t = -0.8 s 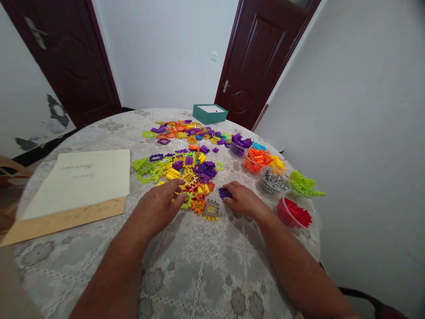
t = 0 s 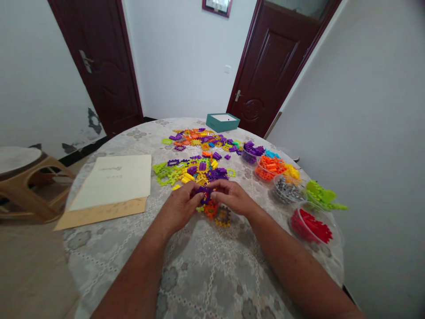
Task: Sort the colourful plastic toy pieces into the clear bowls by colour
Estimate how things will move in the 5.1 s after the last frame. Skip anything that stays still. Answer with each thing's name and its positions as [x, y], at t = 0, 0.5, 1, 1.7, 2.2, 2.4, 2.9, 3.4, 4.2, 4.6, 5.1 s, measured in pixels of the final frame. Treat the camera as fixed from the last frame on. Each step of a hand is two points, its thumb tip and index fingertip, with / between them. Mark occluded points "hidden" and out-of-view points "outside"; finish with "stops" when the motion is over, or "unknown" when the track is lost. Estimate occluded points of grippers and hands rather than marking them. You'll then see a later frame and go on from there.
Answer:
purple square toy tile: [205, 192] [194, 189] [197, 189] [194, 187] [195, 189] [195, 189] [195, 189] [201, 188] [217, 181] [263, 133] hidden
stack of purple toy tiles: hidden [221, 180] [241, 172] [218, 182] [224, 182] [224, 182] [223, 182] [212, 188] [223, 178] [264, 132] [254, 147]
left hand: [203, 193]/[204, 195] [195, 190]/[197, 189] [195, 190]/[197, 189] [195, 189]/[196, 187] [194, 190]/[197, 188] [195, 190]/[197, 188] [194, 190]/[197, 188] [198, 191]/[201, 185] [207, 193]/[205, 177] [204, 193]/[207, 186] [206, 198]/[207, 192]
right hand: [212, 194]/[208, 190] [228, 184]/[223, 182] [244, 175]/[243, 170] [219, 185]/[219, 184] [225, 184]/[224, 181] [228, 184]/[227, 182] [226, 190]/[226, 188] [210, 194]/[208, 187] [219, 186]/[217, 176] [257, 138]/[260, 134] [256, 141]/[258, 142]

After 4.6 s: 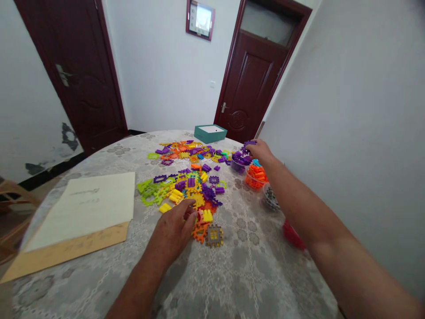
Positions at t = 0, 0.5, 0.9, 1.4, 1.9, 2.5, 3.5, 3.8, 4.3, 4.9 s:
stack of purple toy tiles: [250, 144] [243, 157] hidden hidden hidden hidden hidden hidden hidden hidden
small bunch of purple toy tiles: [209, 194] [209, 194] [209, 194] [210, 198] [211, 199] [219, 208] [204, 207] [242, 154] [239, 158] hidden
left hand: [194, 212]/[197, 204] [197, 217]/[198, 210] [195, 217]/[197, 210] [186, 208]/[190, 203] [185, 208]/[189, 203] [185, 209]/[189, 203] [200, 214]/[200, 213] [196, 214]/[198, 209] [196, 215]/[198, 214] [195, 216]/[197, 210]
right hand: [244, 149]/[247, 146] [244, 152]/[246, 153] [249, 152]/[249, 153] [220, 201]/[218, 197] [220, 203]/[218, 205] [219, 213]/[219, 205] [209, 210]/[208, 206] [243, 158]/[239, 155] [248, 162]/[245, 162] [246, 171]/[241, 170]

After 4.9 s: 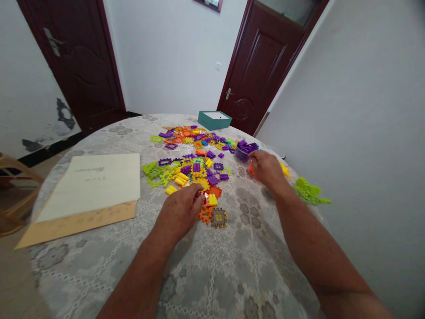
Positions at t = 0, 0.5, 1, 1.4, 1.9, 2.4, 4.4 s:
purple ridged toy block: [212, 179] [212, 179] [212, 179] [191, 186] [192, 189] stops
small purple toy block: [224, 176] [223, 178] [227, 173] [218, 180] [223, 180] [230, 180] [247, 148]
purple square toy frame: [218, 166] [218, 166] [218, 166] [218, 166] [218, 166] [218, 166] [246, 149]
left hand: [201, 198]/[203, 193] [202, 198]/[203, 193] [204, 192]/[201, 185] [198, 190]/[199, 184] [199, 192]/[198, 186] stops
right hand: [252, 159]/[247, 157] [225, 183]/[222, 175] [225, 179]/[227, 173] [216, 186]/[213, 177] [221, 184]/[222, 184] [232, 179]/[228, 170] [253, 154]/[249, 151]

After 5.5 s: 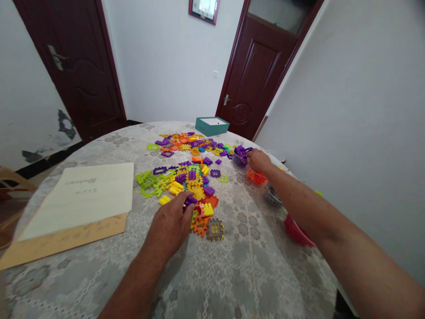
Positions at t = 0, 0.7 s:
left hand: [191, 204]/[193, 196] [190, 199]/[189, 184]
right hand: [249, 157]/[249, 158] [204, 194]/[197, 187]

